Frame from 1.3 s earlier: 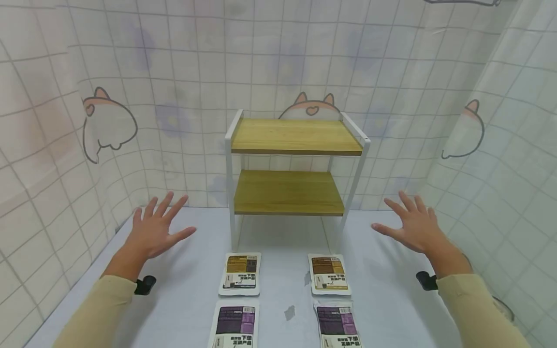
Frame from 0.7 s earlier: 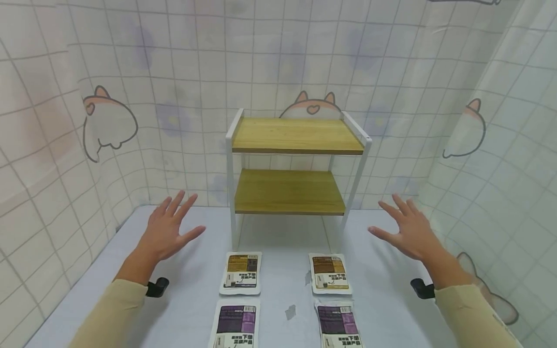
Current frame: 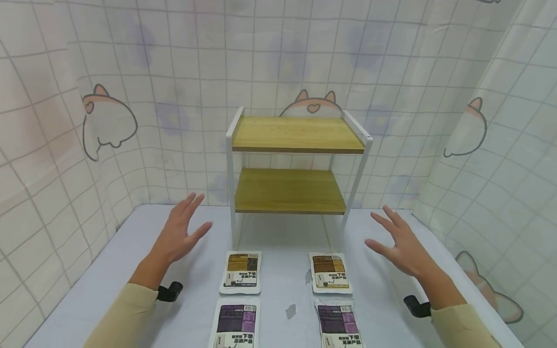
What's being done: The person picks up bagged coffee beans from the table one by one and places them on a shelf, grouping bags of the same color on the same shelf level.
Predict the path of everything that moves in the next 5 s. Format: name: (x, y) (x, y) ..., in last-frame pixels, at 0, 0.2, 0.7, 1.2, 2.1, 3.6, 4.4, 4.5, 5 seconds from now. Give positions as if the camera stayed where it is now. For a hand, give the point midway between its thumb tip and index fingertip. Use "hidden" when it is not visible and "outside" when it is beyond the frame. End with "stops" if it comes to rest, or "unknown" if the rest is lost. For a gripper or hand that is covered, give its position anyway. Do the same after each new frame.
left hand: (210, 209) (211, 208) (216, 200) (224, 196) (231, 184) (235, 183) stops
right hand: (364, 226) (362, 230) (356, 240) (352, 242) (345, 248) (333, 263) (330, 266) stops

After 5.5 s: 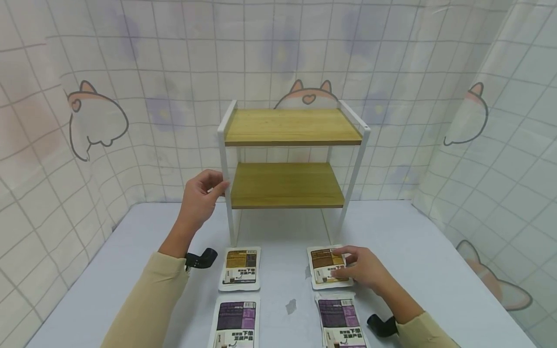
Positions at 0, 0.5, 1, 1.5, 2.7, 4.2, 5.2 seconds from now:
yellow-brown and white coffee bean bag: (330, 267) (330, 267) (330, 267) (329, 267) (330, 266) (328, 252) (330, 235)
right hand: (329, 260) (329, 260) (329, 260) (330, 260) (331, 260) (332, 247) (336, 232)

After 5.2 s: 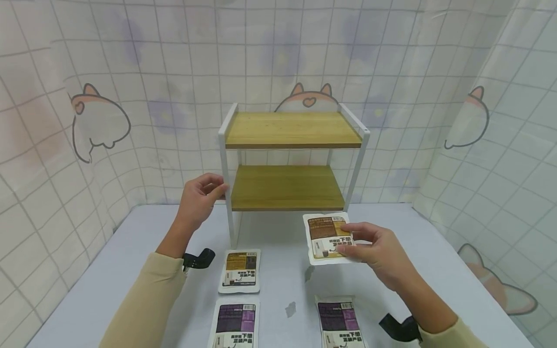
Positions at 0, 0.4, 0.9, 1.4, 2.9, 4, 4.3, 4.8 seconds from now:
yellow-brown and white coffee bean bag: (330, 238) (330, 230) (330, 220) (331, 210) (332, 188) (335, 162) (336, 159) (337, 151)
right hand: (336, 234) (337, 227) (337, 218) (338, 208) (338, 186) (342, 162) (343, 157) (343, 149)

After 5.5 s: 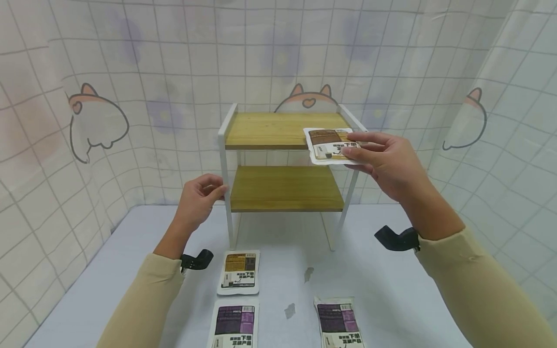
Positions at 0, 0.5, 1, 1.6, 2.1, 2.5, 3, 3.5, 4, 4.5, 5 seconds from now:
yellow-brown and white coffee bean bag: (332, 145) (333, 145) (329, 143) (330, 141) (330, 138) (331, 138) (331, 137) (331, 136) (330, 134) stops

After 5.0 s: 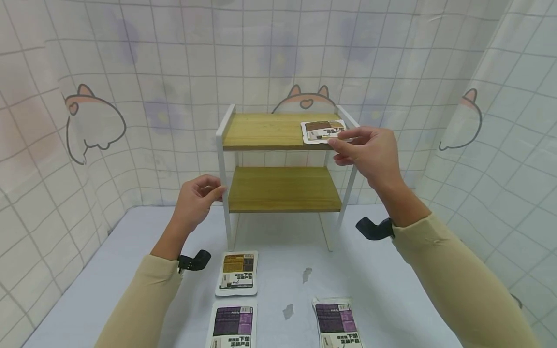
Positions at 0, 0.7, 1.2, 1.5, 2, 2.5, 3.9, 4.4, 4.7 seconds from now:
right hand: (330, 140) (328, 138) (328, 138) (329, 136) (327, 143) (315, 174) (283, 232) (272, 242) (264, 246)

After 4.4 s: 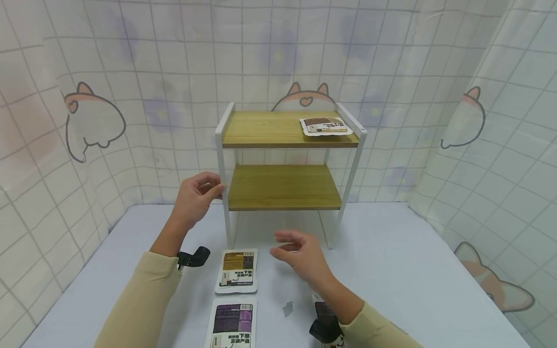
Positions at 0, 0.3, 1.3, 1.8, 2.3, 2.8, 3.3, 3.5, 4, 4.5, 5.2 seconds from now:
right hand: (271, 241) (264, 245) (252, 256) (246, 262) (248, 261) (249, 262) (247, 264) stops

